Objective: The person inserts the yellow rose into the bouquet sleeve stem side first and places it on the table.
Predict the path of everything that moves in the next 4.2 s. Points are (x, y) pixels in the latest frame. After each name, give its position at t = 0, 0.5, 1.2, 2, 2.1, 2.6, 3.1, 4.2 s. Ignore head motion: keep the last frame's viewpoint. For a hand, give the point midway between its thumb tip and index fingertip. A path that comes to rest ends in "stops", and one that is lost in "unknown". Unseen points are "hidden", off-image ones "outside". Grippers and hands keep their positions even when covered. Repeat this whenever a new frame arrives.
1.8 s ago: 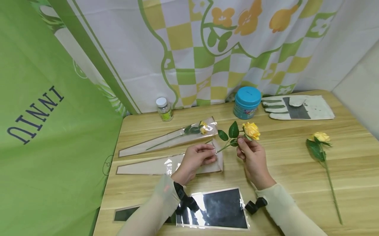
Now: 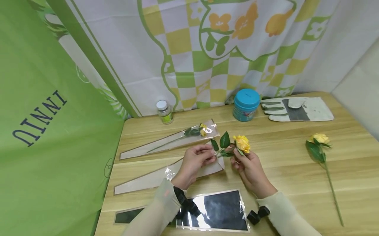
yellow rose: (226, 149) (226, 150) (221, 152) (219, 153) (218, 153) (218, 151) (221, 154) (220, 154)
white and clear bouquet sleeve: (169, 174) (169, 173) (169, 173) (168, 170) (168, 169) (169, 165) (171, 164) (171, 162)
right hand: (233, 147) (243, 144) (235, 151) (236, 150) (235, 150) (234, 148) (229, 153) (227, 153)

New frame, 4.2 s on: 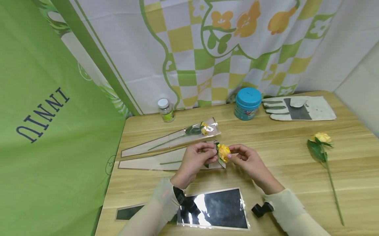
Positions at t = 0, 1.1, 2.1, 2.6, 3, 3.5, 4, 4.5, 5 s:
yellow rose: (221, 153) (221, 154) (179, 161) (183, 158) (185, 157) (198, 155) (194, 155) stops
white and clear bouquet sleeve: (172, 160) (173, 161) (174, 160) (174, 158) (174, 158) (180, 158) (178, 158) stops
black and clear bouquet sleeve: (201, 210) (201, 210) (201, 210) (201, 210) (201, 210) (201, 210) (201, 210) (201, 210) (174, 203)
left hand: (218, 148) (221, 148) (222, 148) (222, 147) (222, 143) (195, 142) (186, 150) (188, 161) (212, 229)
right hand: (228, 152) (225, 153) (223, 156) (222, 153) (225, 157) (228, 148) (228, 147) (237, 157) (231, 211)

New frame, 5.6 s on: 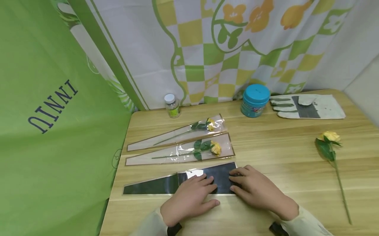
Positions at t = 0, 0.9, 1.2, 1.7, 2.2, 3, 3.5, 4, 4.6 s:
yellow rose: (334, 159) (334, 159) (334, 159) (334, 159) (334, 159) (334, 159) (333, 160) (330, 157) (297, 141)
left hand: (220, 192) (224, 183) (225, 169) (227, 173) (222, 171) (222, 171) (222, 171) (223, 171) (230, 170)
right hand: (232, 181) (234, 174) (231, 173) stops

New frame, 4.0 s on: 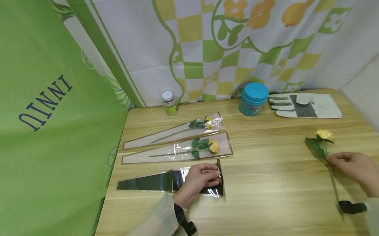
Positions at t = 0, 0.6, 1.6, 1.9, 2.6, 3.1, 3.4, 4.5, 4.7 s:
yellow rose: (326, 157) (298, 140) (287, 146) (272, 152) (265, 157) (255, 160) (254, 160) (249, 164) (245, 165)
left hand: (221, 170) (228, 169) (230, 169) (231, 168) (232, 167) (233, 165) stops
right hand: (330, 156) (298, 145) (285, 150) (270, 155) (263, 159) (255, 160) (256, 157) (249, 165) (246, 165)

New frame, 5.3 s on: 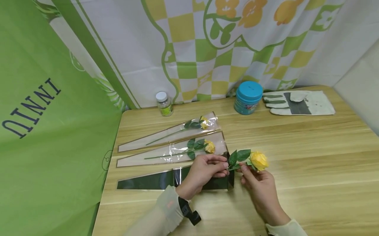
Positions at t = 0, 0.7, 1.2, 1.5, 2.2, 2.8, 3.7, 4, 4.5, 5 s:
yellow rose: (237, 165) (237, 164) (236, 165) (233, 165) (231, 164) (230, 165) (230, 167) (229, 167) (226, 168) (177, 174)
right hand: (243, 164) (244, 165) (239, 165) (235, 165) (249, 164) (247, 163) (238, 165) (238, 166) (233, 166) (228, 168)

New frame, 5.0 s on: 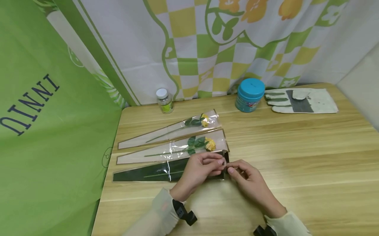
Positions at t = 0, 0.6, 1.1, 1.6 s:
yellow rose: (178, 172) (193, 169) (191, 169) (195, 170)
left hand: (225, 160) (190, 160) (177, 171) (179, 176)

